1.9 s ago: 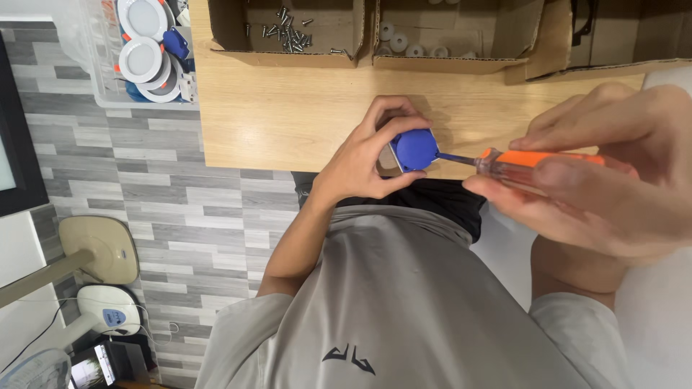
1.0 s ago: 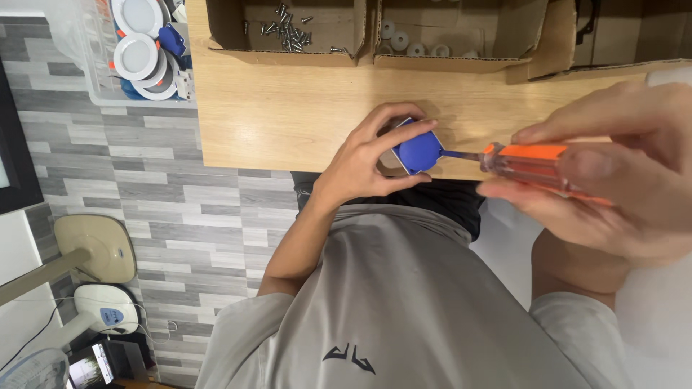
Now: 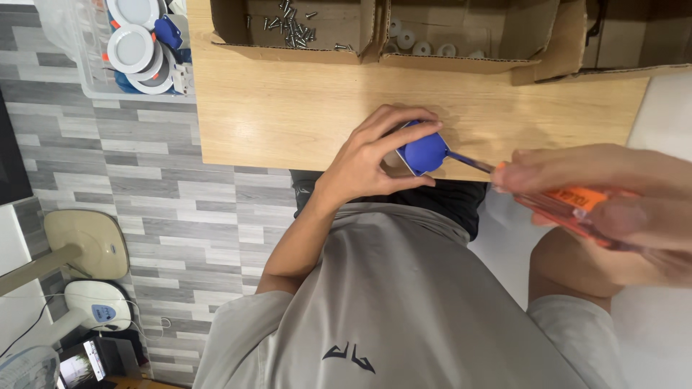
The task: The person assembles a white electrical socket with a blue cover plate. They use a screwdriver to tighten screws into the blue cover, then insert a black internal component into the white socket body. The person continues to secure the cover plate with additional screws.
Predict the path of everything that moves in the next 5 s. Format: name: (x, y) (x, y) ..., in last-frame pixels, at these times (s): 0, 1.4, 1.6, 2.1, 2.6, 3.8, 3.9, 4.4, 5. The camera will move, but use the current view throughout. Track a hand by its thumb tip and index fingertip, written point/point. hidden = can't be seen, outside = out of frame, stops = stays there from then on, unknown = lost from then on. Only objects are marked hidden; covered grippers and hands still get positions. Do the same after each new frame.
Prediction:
orange-handled screwdriver: (541, 194) (516, 55) outside outside (546, 124) (534, 167) (534, 167) (533, 170) (578, 192)
small metal screw: hidden hidden hidden outside (349, 85) (366, 152) (368, 153) (373, 155) (374, 179)
left hand: (437, 183)/(439, 127) (438, 176)/(438, 119) (438, 173)/(440, 120) (440, 184)/(441, 118) (339, 130)/(334, 97) (360, 151)/(359, 147) (364, 157)/(361, 154) (369, 162)/(367, 160) (413, 206)/(410, 174)
right hand: (583, 203)/(523, 176) (558, 77)/(570, 77) (437, 13)/outside (436, 16)/outside (622, 146)/(635, 118) (601, 188)/(659, 171) (604, 188)/(659, 172) (598, 186)/(653, 173) (685, 213)/(660, 182)

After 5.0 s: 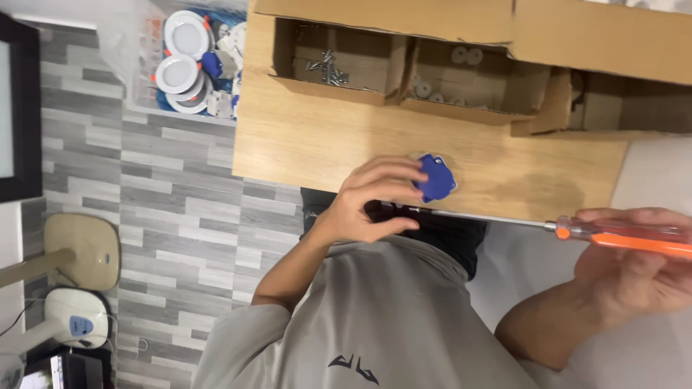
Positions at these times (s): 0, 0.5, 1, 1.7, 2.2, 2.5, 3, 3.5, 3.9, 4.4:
orange-handled screwdriver: (564, 229) (583, 232) (578, 231) (586, 205) (573, 205) (576, 194) (568, 209) (569, 201) (571, 205) (564, 213)
small metal screw: (385, 203) (450, 204) (447, 201) (461, 179) stops
left hand: (421, 224)/(421, 195) (411, 201)/(454, 171) (410, 199)/(452, 163) (444, 202)/(449, 155) stops
right hand: (653, 250)/(633, 226) (690, 275)/(667, 227) (687, 269)/(665, 218) (671, 244)/(655, 198) (569, 212)/(561, 173) (527, 179)/(603, 189) (590, 214)/(554, 162) (510, 199)/(592, 172) (604, 195)/(543, 184) (524, 213)/(545, 211)

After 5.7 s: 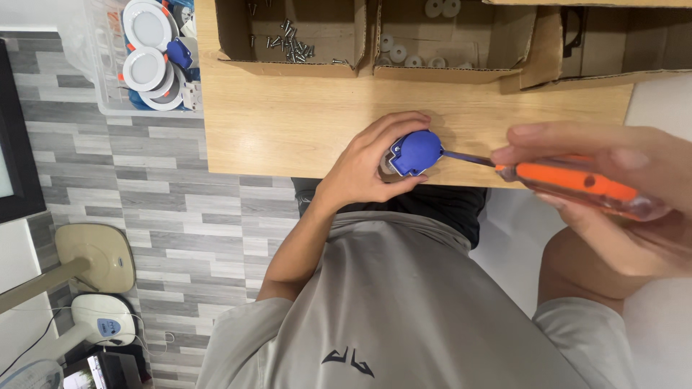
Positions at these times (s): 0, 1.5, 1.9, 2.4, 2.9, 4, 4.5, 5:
orange-handled screwdriver: (551, 178) (539, 169) (539, 178) (539, 192) (531, 179) (536, 175) (546, 183) (495, 82)
right hand: (552, 188)/(517, 137) (504, 192)/(571, 138) (504, 205)/(520, 150) (558, 197)/(504, 181) (487, 213)/(580, 176) (556, 203)/(491, 202) (563, 211)/(540, 189) (578, 119)/(575, 58)

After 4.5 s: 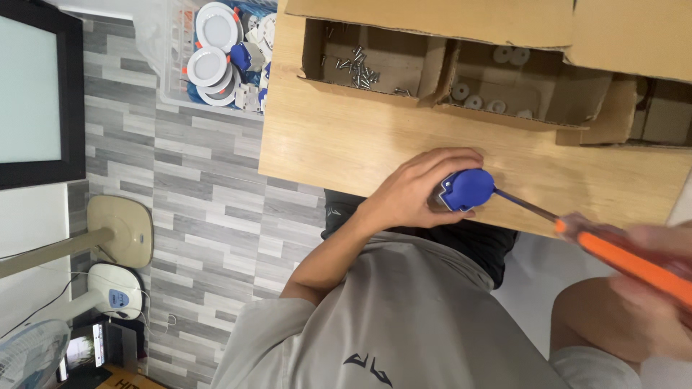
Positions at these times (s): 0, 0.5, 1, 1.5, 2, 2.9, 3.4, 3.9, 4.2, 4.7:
orange-handled screwdriver: (600, 242) (569, 140) (465, 66) (475, 75) (590, 179) (575, 243) (575, 237) (577, 231) stops
small metal screw: hidden hidden hidden (363, 44) (409, 96) (419, 174) (416, 176) (418, 177) (417, 174) (419, 180)
left hand: (474, 213)/(479, 165) (476, 215)/(480, 165) (476, 210)/(481, 161) (477, 216)/(484, 164) (435, 195)/(427, 150) (419, 176)/(427, 167) (413, 174)/(414, 172) (410, 178)/(417, 175) (410, 181)/(408, 174) (414, 185)/(411, 181)
right hand: (615, 274)/(594, 247) (659, 192)/(656, 130) (486, 85)/(523, 63) (513, 94)/(569, 75) (661, 224)/outside (657, 289)/outside (663, 278)/outside (657, 265)/(683, 253) (662, 259)/(679, 249) (666, 264)/(684, 250)

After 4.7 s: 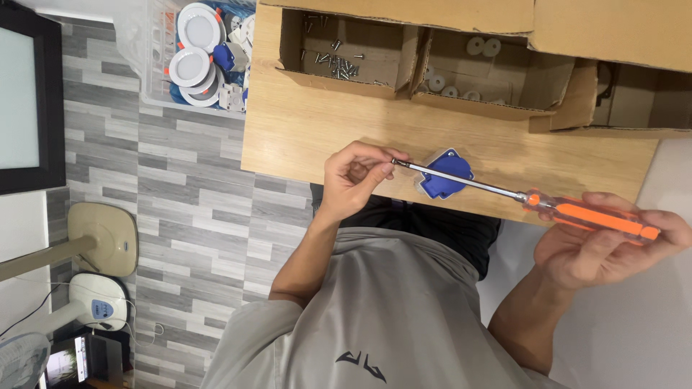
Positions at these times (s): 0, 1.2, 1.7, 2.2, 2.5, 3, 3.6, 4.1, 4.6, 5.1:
orange-handled screwdriver: (543, 204) (610, 225) (607, 213) (583, 203) (579, 206) (580, 212) (577, 224) (564, 219) (565, 230) (560, 213)
small metal screw: (395, 161) (466, 190) (472, 183) (475, 182) (474, 180) (480, 179) (479, 180) (477, 181) stops
left hand: (391, 166)/(387, 162) (452, 202)/(454, 154) (459, 212)/(455, 152) stops
right hand: (626, 227)/(643, 215) outside/(684, 222) (655, 244)/(643, 175) (534, 194)/(648, 152) (504, 227)/(622, 167) (537, 224)/(623, 186) (582, 228)/(614, 213) (519, 223)/(632, 216) (580, 226)/(569, 216) (482, 224)/(587, 208)

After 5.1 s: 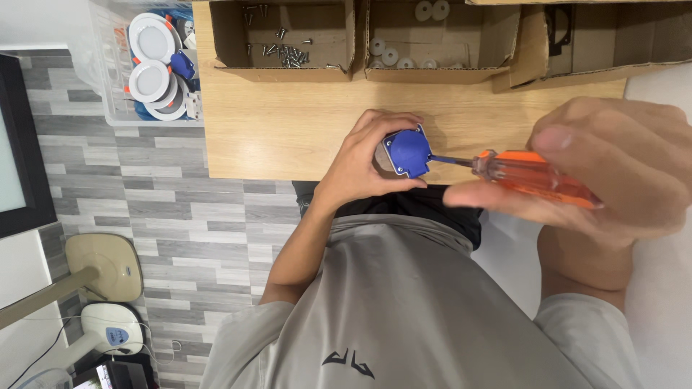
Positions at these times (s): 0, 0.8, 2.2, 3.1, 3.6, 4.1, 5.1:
orange-handled screwdriver: (519, 175) (512, 172) (505, 182) (502, 188) (485, 174) (591, 181) (531, 121)
white socket with blue cover: (407, 151) (407, 151) (407, 151) (407, 151) (407, 154) (407, 158) (418, 164)
right hand: (444, 198)/(545, 166) (457, 183)/(530, 135) (527, 184)/(505, 166) (523, 198)/(477, 171) (456, 190)/(491, 163) (543, 163)/(571, 166) (570, 120)/(615, 109)

